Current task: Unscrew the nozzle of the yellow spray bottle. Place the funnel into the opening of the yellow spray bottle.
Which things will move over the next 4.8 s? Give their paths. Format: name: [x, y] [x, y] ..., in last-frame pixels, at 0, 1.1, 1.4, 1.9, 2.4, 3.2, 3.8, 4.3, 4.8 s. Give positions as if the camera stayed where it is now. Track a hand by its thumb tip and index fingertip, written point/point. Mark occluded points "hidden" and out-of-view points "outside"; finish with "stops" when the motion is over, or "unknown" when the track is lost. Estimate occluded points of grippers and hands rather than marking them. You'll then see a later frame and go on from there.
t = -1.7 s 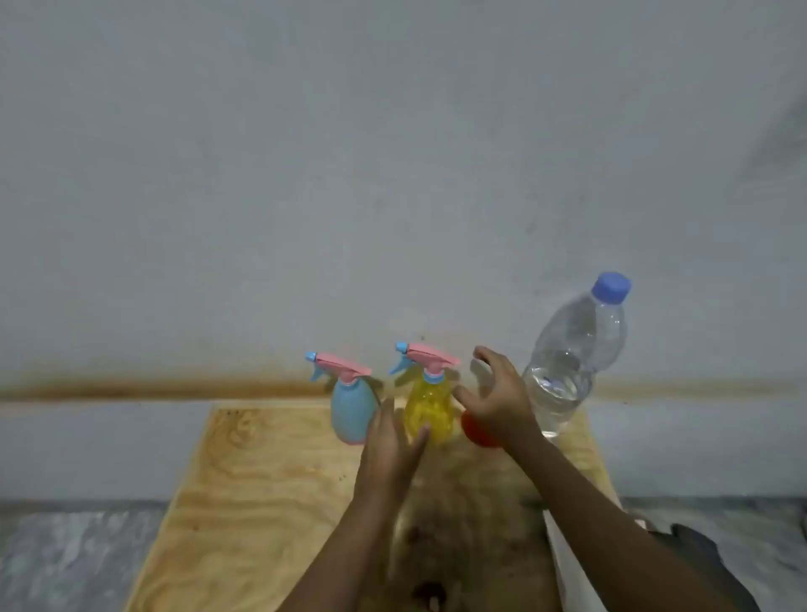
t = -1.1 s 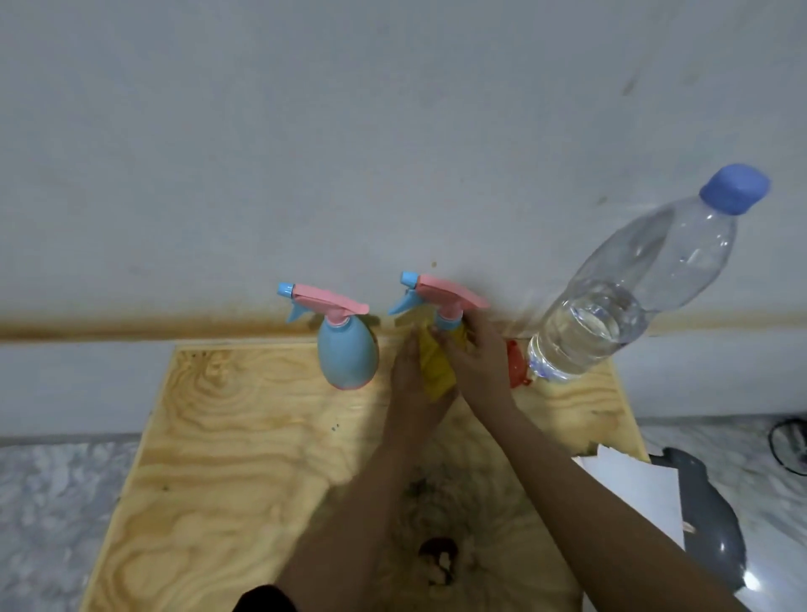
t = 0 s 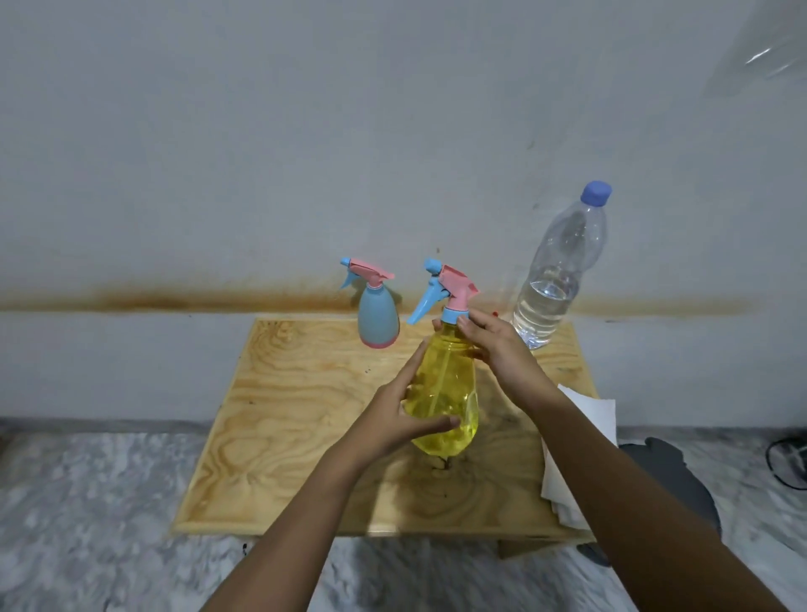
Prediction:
yellow spray bottle body: [445, 394] [413, 390] [408, 386] [394, 397] [367, 392] [365, 400] [366, 400] [364, 400] [367, 392]
pink and blue spray nozzle: [453, 286] [431, 292] [425, 289] [449, 235] [428, 319] [407, 400] [412, 402] stops
left hand: [464, 417]/[431, 335] [439, 415]/[395, 336] [432, 410]/[388, 335] [415, 427]/[375, 355] [381, 421]/[348, 364] [375, 424]/[340, 369] [377, 424]/[343, 372] [376, 422]/[346, 371] [379, 413]/[347, 365]
right hand: [456, 320]/[439, 315] [412, 328]/[430, 315] [411, 328]/[421, 312] [449, 275]/[443, 263] [438, 340]/[442, 324] [421, 406]/[418, 401] [409, 419]/[418, 402] [412, 422]/[418, 401] [417, 412]/[425, 401]

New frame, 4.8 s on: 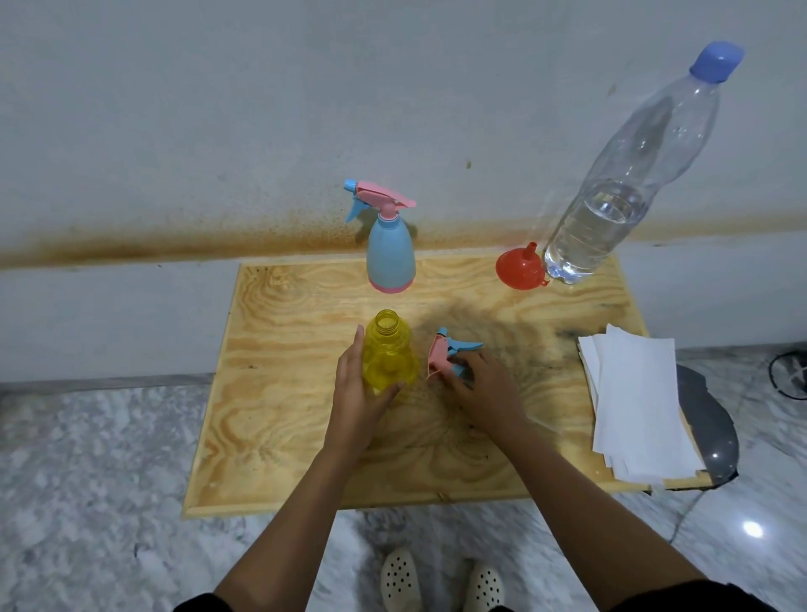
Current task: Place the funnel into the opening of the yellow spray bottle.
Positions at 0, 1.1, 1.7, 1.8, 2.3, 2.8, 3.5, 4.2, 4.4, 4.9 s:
red funnel: [521, 268] [491, 285] [449, 323] [448, 328] [437, 330] [416, 313] [374, 299] [381, 295] [382, 295] [395, 299]
left hand: [405, 375]/[363, 323] [404, 374]/[359, 333] [406, 357]/[378, 312] [409, 358]/[383, 316] [411, 357]/[388, 316] [406, 358]/[393, 317] [400, 359]/[374, 316] [400, 359]/[372, 318] [401, 365]/[370, 322] [419, 385]/[388, 349]
right hand: [446, 368]/[453, 354] [472, 297]/[504, 268] [427, 341]/[456, 297] [423, 349]/[451, 300] [410, 350]/[444, 305] [398, 345]/[412, 278] [340, 333]/[358, 242] [352, 328]/[377, 247] [354, 327]/[379, 246] [506, 341]/[506, 297]

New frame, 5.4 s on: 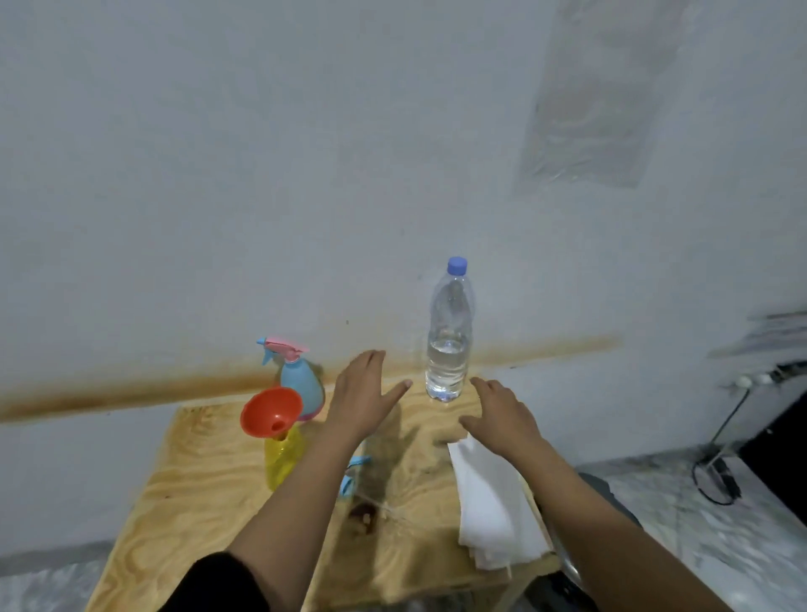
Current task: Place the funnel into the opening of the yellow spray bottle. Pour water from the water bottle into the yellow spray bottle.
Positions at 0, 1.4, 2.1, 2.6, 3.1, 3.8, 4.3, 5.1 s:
clear plastic water bottle: [450, 333] [435, 385] [420, 433] [421, 439] [424, 440] [421, 440] [420, 439] [431, 422]
blue bottle cap: [456, 266] [437, 318] [422, 366] [422, 370] [424, 371] [418, 368] [407, 350] [351, 534]
left hand: [405, 377]/[378, 347] [442, 328]/[431, 313] [432, 376]/[422, 345] [426, 373]/[427, 356] [440, 372]/[432, 350] [443, 370]/[417, 336] [425, 350]/[406, 333] [356, 544]/[354, 518]
right hand: [460, 414]/[471, 377] [402, 423]/[441, 388] [397, 448]/[443, 385] [396, 437]/[441, 379] [400, 436]/[447, 381] [401, 436]/[443, 377] [393, 436]/[444, 379] [398, 468]/[440, 424]

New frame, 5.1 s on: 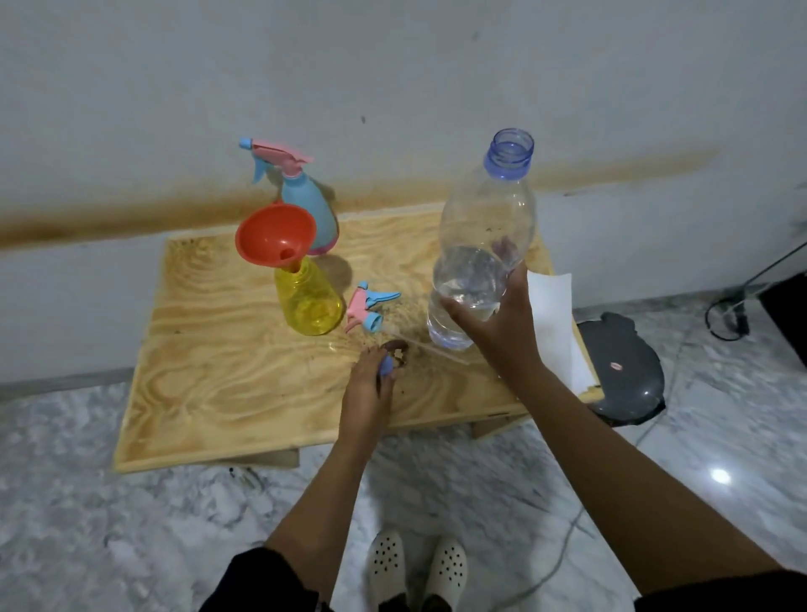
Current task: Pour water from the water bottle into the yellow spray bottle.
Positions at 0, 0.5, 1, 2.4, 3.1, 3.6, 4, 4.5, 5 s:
clear plastic water bottle: [480, 249] [479, 251] [478, 239] [450, 255] [456, 243] [463, 240] [464, 239] [462, 240] [433, 252]
left hand: [389, 373]/[385, 350] [423, 317]/[389, 283] [527, 229]/[459, 141] [380, 220]/[348, 227] [378, 216]/[354, 226] [385, 214]/[365, 221] [384, 213]/[368, 222] [383, 212]/[366, 227] [395, 198]/[342, 197]
right hand: [444, 299]/[497, 249] [445, 307]/[498, 244] [431, 299]/[491, 240] [474, 295]/[451, 205] [484, 281]/[449, 192] [489, 277]/[455, 188] [492, 276]/[455, 188] [489, 279]/[456, 190] [455, 304]/[449, 209]

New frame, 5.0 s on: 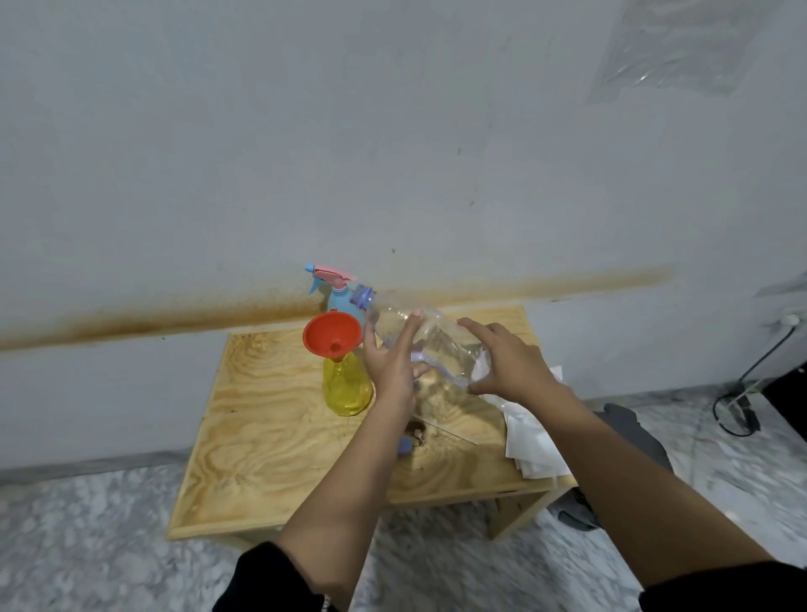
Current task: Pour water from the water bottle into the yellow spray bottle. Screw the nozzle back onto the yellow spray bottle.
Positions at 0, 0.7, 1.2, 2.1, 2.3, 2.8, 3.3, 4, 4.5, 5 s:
yellow spray bottle body: [345, 385] [345, 385] [345, 385] [345, 385] [345, 385] [345, 385] [345, 385] [337, 384] [340, 382] [329, 392]
red funnel: [332, 334] [332, 334] [332, 334] [332, 334] [332, 334] [332, 334] [332, 334] [331, 335] [328, 326] [383, 413]
clear plastic water bottle: [448, 348] [473, 340] [483, 342] [486, 347] [488, 346] [504, 331] stops
blue bottle cap: [405, 445] [405, 445] [405, 445] [409, 444] [415, 442] [435, 440] stops
left hand: [422, 312]/[384, 309] [504, 328]/[454, 276] [511, 340]/[471, 278] [417, 449]/[410, 430] [409, 455]/[410, 435] [430, 449]/[429, 436] [408, 436]/[402, 422] [358, 379]/[340, 351] [352, 392]/[334, 364] [341, 393]/[319, 363]
right hand: [465, 387]/[459, 318] [451, 392]/[491, 336] [454, 388]/[491, 335] [458, 394]/[495, 344] [462, 390]/[499, 342] [476, 377]/[516, 332] [477, 398]/[523, 366] [309, 358]/[355, 314] [310, 352]/[352, 304] [365, 434]/[396, 393]

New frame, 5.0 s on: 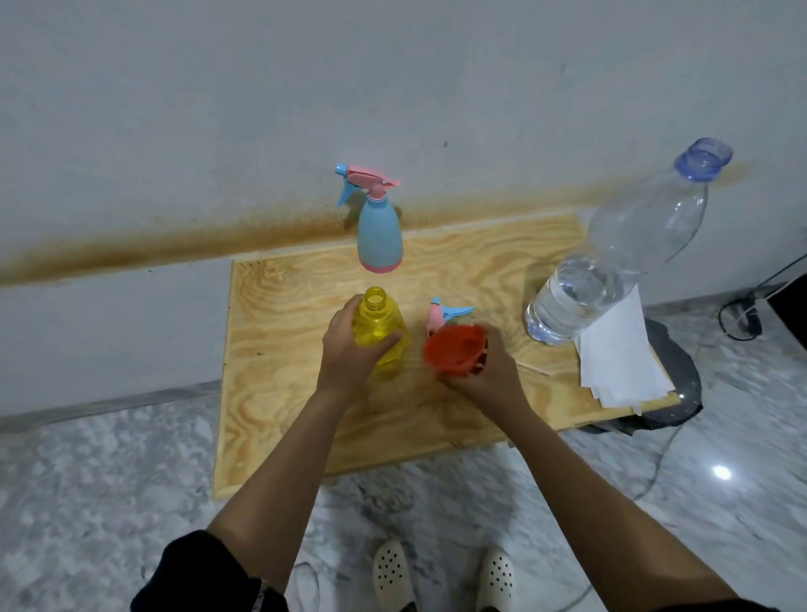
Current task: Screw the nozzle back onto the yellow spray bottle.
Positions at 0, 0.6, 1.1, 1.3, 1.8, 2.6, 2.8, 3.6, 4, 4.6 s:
yellow spray bottle body: [380, 328] [378, 328] [378, 330] [378, 331] [381, 327] [381, 329] [382, 329] [375, 337] [377, 333] [414, 304]
pink and blue spray nozzle: [439, 315] [439, 315] [439, 315] [440, 319] [433, 262] [401, 164] [404, 172] [369, 279] [371, 272] [404, 190]
red funnel: [455, 350] [459, 366] [450, 373] stops
left hand: [400, 329]/[364, 294] [399, 332]/[365, 293] [400, 332]/[365, 293] [398, 334]/[358, 289] [395, 331]/[350, 288] [397, 329]/[353, 298] [397, 329]/[355, 299] [395, 334]/[360, 298] [407, 338]/[375, 295] [440, 320]/[414, 265]
right hand: [435, 374]/[465, 325] [440, 389]/[471, 337] [456, 339]/[477, 314] [446, 327]/[454, 327] [430, 284]/[439, 272] [391, 209]/[387, 177] [395, 216]/[392, 183] [374, 303]/[369, 278] [371, 300]/[374, 280] [405, 223]/[391, 201]

